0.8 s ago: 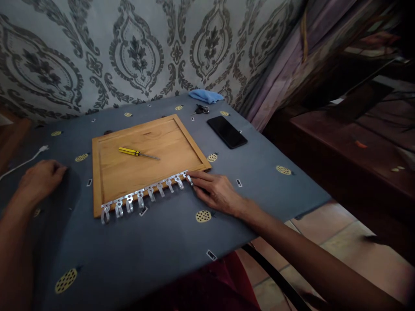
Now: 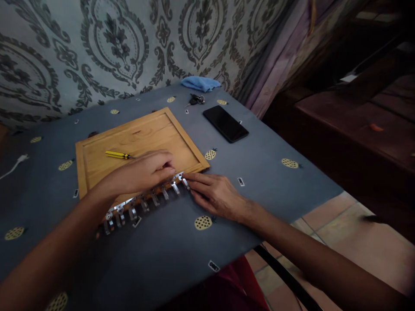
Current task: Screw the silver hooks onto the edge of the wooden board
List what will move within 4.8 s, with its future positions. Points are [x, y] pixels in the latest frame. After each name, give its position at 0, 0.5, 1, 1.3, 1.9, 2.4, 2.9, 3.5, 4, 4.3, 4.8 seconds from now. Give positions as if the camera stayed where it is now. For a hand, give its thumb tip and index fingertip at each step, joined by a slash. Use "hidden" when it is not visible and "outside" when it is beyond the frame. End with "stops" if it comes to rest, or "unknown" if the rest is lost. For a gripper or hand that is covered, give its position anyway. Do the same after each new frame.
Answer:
yellow and black screwdriver: [124, 156] [124, 156] [124, 156] [124, 156] [124, 156] [124, 156] [124, 156] [124, 156] [126, 157] [128, 153] [162, 156]
left hand: [175, 169]/[166, 175] [177, 171]/[172, 174] [178, 172]/[173, 174] [181, 166]/[172, 172] [183, 192]/[177, 181] [185, 186]/[177, 179] [186, 187]/[178, 180] [186, 187]/[177, 179] [111, 161]/[121, 158] [118, 157]/[118, 156] [162, 144]/[159, 142]

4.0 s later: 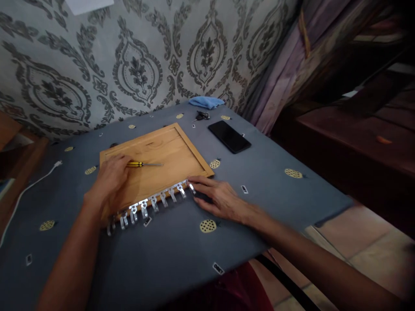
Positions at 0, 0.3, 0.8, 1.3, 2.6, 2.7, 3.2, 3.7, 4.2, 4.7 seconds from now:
yellow and black screwdriver: [140, 164] [143, 160] [173, 162] [180, 165] [188, 159] stops
left hand: [128, 167]/[136, 164] [136, 163]/[135, 162] [173, 152]/[171, 150] [181, 156]/[179, 154] [190, 157]/[197, 147] stops

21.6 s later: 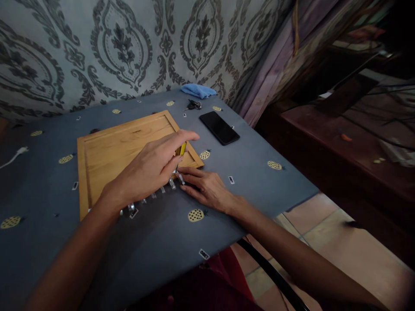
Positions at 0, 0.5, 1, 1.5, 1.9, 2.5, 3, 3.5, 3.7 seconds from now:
left hand: [175, 154]/[198, 139] [181, 157]/[204, 151] [182, 155]/[200, 143] [180, 149]/[193, 136] [181, 148]/[190, 138] [174, 146]/[186, 133] stops

